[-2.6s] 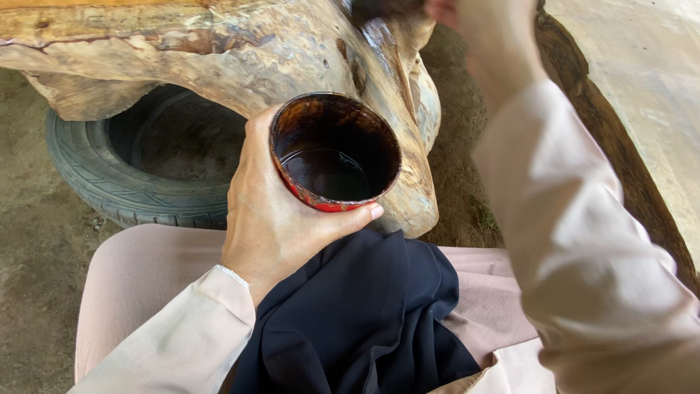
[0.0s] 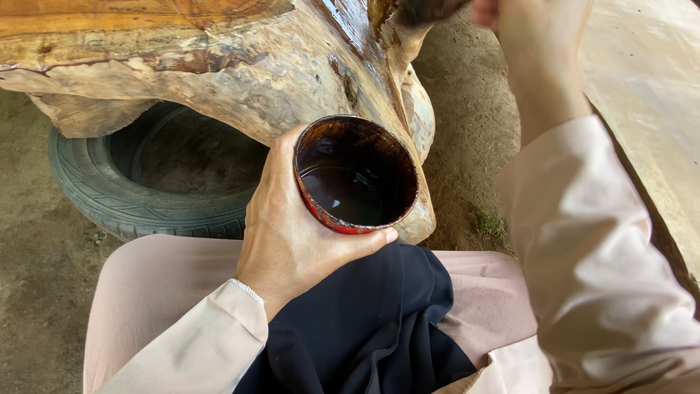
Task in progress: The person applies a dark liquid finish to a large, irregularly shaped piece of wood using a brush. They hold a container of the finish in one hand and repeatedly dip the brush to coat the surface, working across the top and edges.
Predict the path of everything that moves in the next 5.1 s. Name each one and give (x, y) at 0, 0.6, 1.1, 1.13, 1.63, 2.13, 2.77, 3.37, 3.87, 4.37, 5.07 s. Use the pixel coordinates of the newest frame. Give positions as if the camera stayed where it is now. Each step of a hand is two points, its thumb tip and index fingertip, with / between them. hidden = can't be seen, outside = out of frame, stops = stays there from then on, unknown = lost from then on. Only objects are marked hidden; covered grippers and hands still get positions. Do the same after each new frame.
red cup of dark finish: (355, 175) (352, 177) (361, 181) (360, 181) (348, 177) (346, 180) (356, 183) (340, 181) (338, 177) (338, 181) (331, 184)
dark-handled paintbrush: hidden (445, 59) (429, 46) (423, 41) (449, 43) (431, 82) (440, 82) (396, 42) (357, 7) (357, 9) (418, 95)
left hand: (389, 232)/(314, 123) (386, 234)/(313, 127) (394, 239)/(322, 130) (393, 238)/(321, 130) (385, 233)/(309, 129) (379, 236)/(306, 131) (390, 240)/(317, 133) (377, 238)/(297, 131) (375, 235)/(293, 131) (374, 238)/(294, 133) (369, 239)/(287, 137)

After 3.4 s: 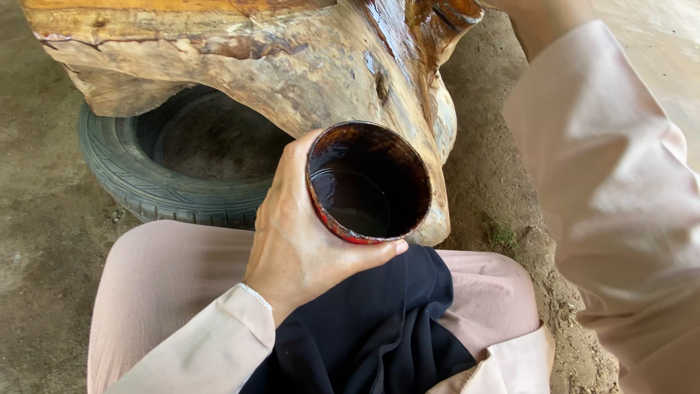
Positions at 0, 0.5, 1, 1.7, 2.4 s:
dark-handled paintbrush: (428, 49) (392, 12) (393, 15) (449, 103) (466, 64)
left hand: (400, 242)/(330, 130) (398, 239)/(326, 129) (397, 241)/(327, 132) (390, 242)/(319, 135) (391, 237)/(316, 132)

